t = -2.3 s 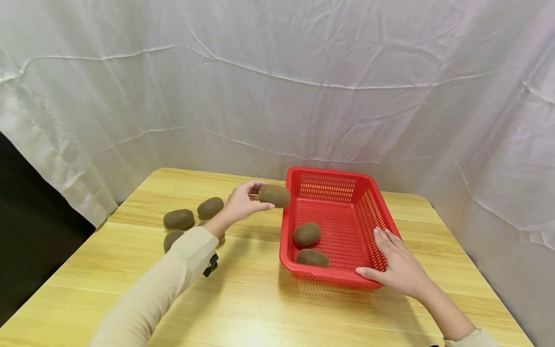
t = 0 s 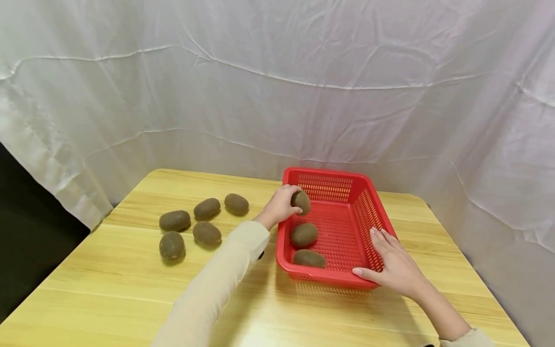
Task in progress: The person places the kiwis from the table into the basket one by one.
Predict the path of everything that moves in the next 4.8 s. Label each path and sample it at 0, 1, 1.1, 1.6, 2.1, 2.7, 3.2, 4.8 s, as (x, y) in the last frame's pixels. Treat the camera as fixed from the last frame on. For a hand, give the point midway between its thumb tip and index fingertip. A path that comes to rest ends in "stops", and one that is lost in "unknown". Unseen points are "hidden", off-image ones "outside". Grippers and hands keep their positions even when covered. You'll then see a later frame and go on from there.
left hand: (305, 200) (296, 199) (294, 199) (287, 201) (279, 205) (272, 209) (267, 214) (228, 226)

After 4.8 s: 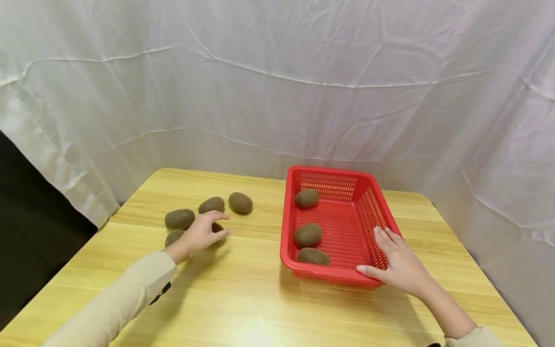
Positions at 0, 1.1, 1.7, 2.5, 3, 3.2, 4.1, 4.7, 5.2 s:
brown kiwi: (217, 232) (217, 232) (212, 233) (212, 233) (213, 234) (214, 233) (222, 233) (224, 234) (229, 224)
left hand: (232, 224) (216, 226) (212, 230) (211, 232) (212, 234) (214, 233) (222, 232) (223, 233) (228, 223)

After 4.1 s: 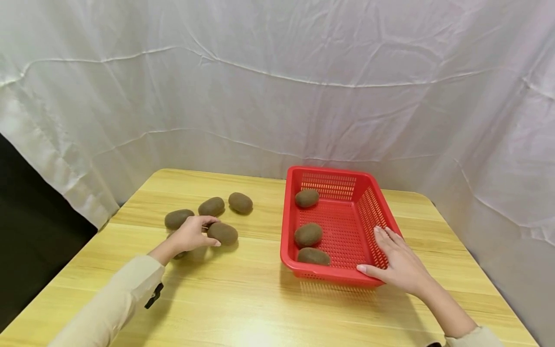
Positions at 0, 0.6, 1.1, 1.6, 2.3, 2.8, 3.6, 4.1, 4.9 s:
brown kiwi: (222, 233) (224, 234) (229, 224) (238, 216) (246, 208) (249, 208) (255, 206) (264, 201) (285, 203)
left hand: (222, 232) (223, 233) (228, 223) (237, 216) (245, 209) (249, 208) (254, 205) (263, 200) (284, 203)

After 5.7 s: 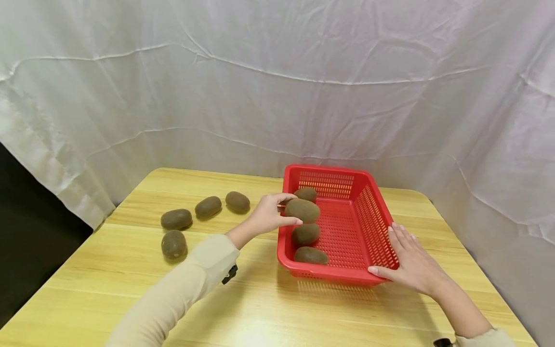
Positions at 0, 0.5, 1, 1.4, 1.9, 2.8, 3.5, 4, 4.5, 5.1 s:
brown kiwi: (303, 211) (316, 221) (328, 227) (336, 239) (338, 250) (329, 245) stops
left hand: (303, 211) (317, 220) (331, 227) (338, 239) (341, 249) (318, 220) (296, 214) (278, 212) (262, 214) (244, 225)

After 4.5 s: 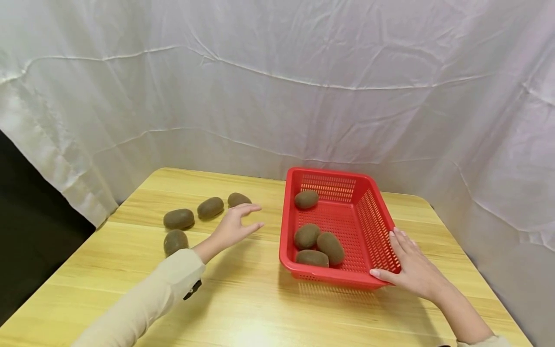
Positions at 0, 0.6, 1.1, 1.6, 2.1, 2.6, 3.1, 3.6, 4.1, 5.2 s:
greenish-brown kiwi: (175, 242) (175, 242) (175, 242) (175, 242) (175, 242) (175, 242) (175, 242) (177, 244) (177, 244) (189, 241)
left hand: (265, 215) (247, 226) (232, 229) (209, 228) (195, 226) (186, 228) (179, 231) (180, 241) (177, 245) (187, 239)

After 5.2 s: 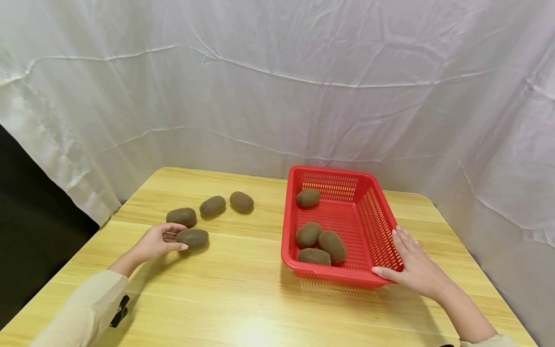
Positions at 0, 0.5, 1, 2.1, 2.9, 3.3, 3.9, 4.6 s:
greenish-brown kiwi: (192, 239) (197, 236) (202, 233) (226, 214) (241, 201) (254, 195) (271, 190) (289, 188)
left hand: (189, 238) (194, 236) (199, 232) (223, 212) (238, 200) (252, 194) (269, 188) (288, 187)

